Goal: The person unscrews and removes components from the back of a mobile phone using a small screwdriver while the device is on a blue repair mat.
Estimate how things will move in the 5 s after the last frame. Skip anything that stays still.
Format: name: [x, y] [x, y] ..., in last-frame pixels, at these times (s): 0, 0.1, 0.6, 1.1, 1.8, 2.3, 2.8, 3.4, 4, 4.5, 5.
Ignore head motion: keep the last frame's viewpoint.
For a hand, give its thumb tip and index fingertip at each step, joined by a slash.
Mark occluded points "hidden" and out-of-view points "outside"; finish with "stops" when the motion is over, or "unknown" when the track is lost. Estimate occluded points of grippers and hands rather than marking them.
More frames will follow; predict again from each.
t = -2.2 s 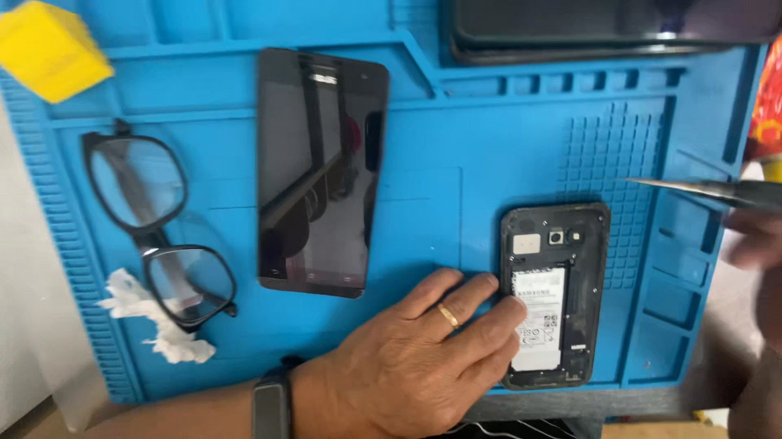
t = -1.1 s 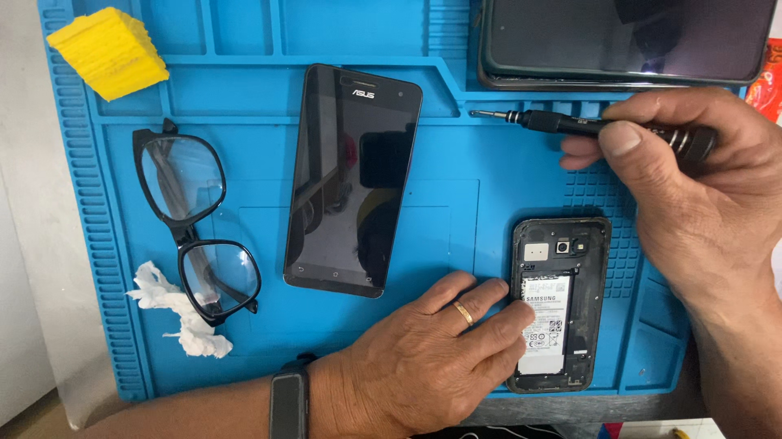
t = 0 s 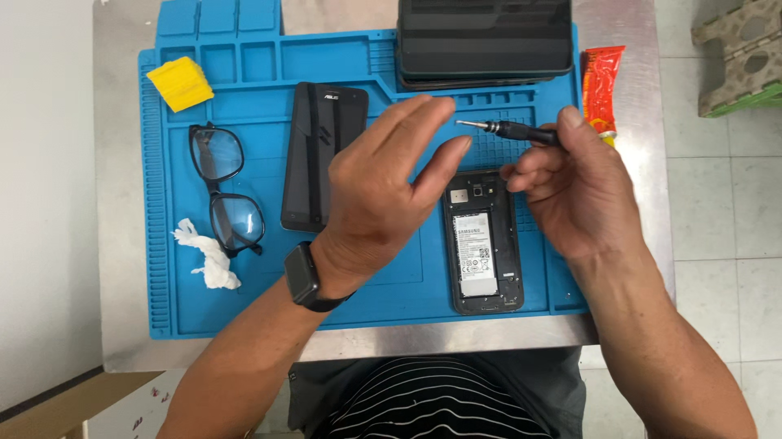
small black precision screwdriver: [535, 134] [537, 134] [536, 137] [541, 135] [536, 138] [540, 136] [546, 162] [544, 168] [544, 185] [554, 194] [554, 201]
left hand: [464, 139]/[449, 105] [465, 139]/[452, 110] [457, 137]/[453, 120] [450, 136]/[449, 117] [460, 154]/[458, 119] [455, 147]/[467, 146] [425, 130]/[446, 136] [430, 138]/[450, 135] [444, 143]/[458, 142] [447, 149]/[467, 152] [442, 147]/[463, 155]
right hand: [571, 115]/[535, 145] [573, 115]/[537, 145] [571, 118]/[539, 141] [582, 115]/[549, 138] [576, 116]/[541, 149] [583, 115]/[554, 144] [581, 161]/[570, 159] [577, 168]/[568, 164] [542, 199]/[569, 170] [553, 200]/[573, 190] [559, 212]/[569, 204]

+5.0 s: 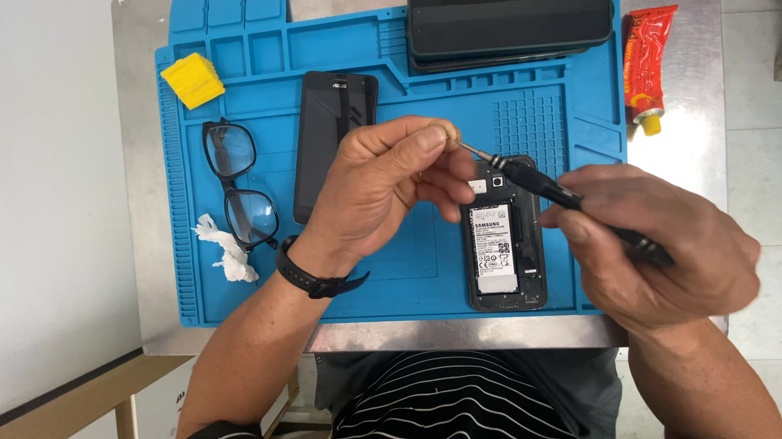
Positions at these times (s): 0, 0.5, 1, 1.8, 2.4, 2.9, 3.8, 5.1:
small black precision screwdriver: [563, 196] [580, 194] [566, 195] [560, 195] [565, 195] [565, 194] [589, 189] [545, 190]
left hand: [436, 138]/[462, 146] [421, 126]/[444, 146] [428, 136]/[455, 152] [436, 139]/[464, 144] [442, 144]/[470, 147] [437, 138]/[465, 142] [451, 149]/[477, 148] [434, 218]/[449, 206]
right hand: [568, 210]/[582, 199] [608, 215]/[593, 211] [585, 221]/[591, 203] [576, 218]/[591, 199] [581, 206]/[594, 193] [583, 208]/[598, 192] [588, 194]/[656, 187] [565, 200]/[573, 194]

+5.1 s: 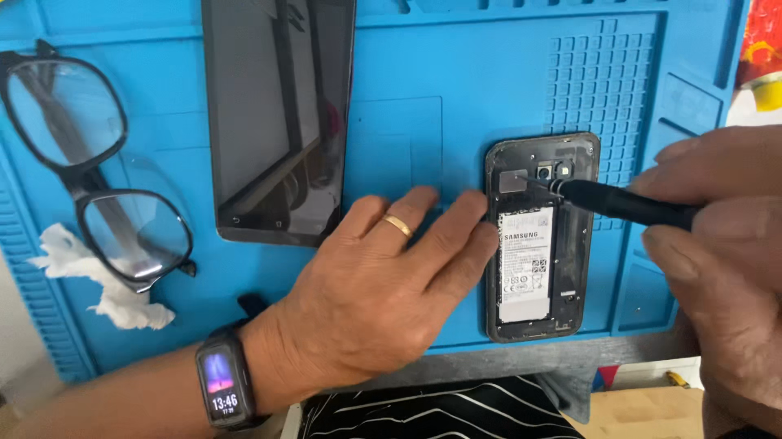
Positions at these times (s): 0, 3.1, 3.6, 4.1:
small black precision screwdriver: [635, 207] hidden hidden [617, 124]
left hand: [469, 256]/[487, 228] [455, 242]/[481, 220] [448, 240]/[474, 221] [452, 236]/[478, 222]

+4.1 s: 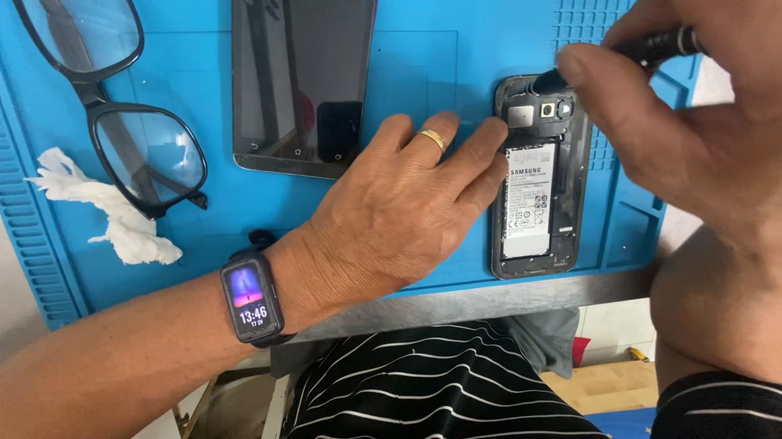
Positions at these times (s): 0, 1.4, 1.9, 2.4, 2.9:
small black precision screwdriver: [617, 61] [621, 66] [614, 73] stops
right hand: [566, 54]/[627, 37] [563, 63]/[622, 51] [560, 73]/[616, 58] [563, 80]/[619, 66] [563, 81]/[614, 66]

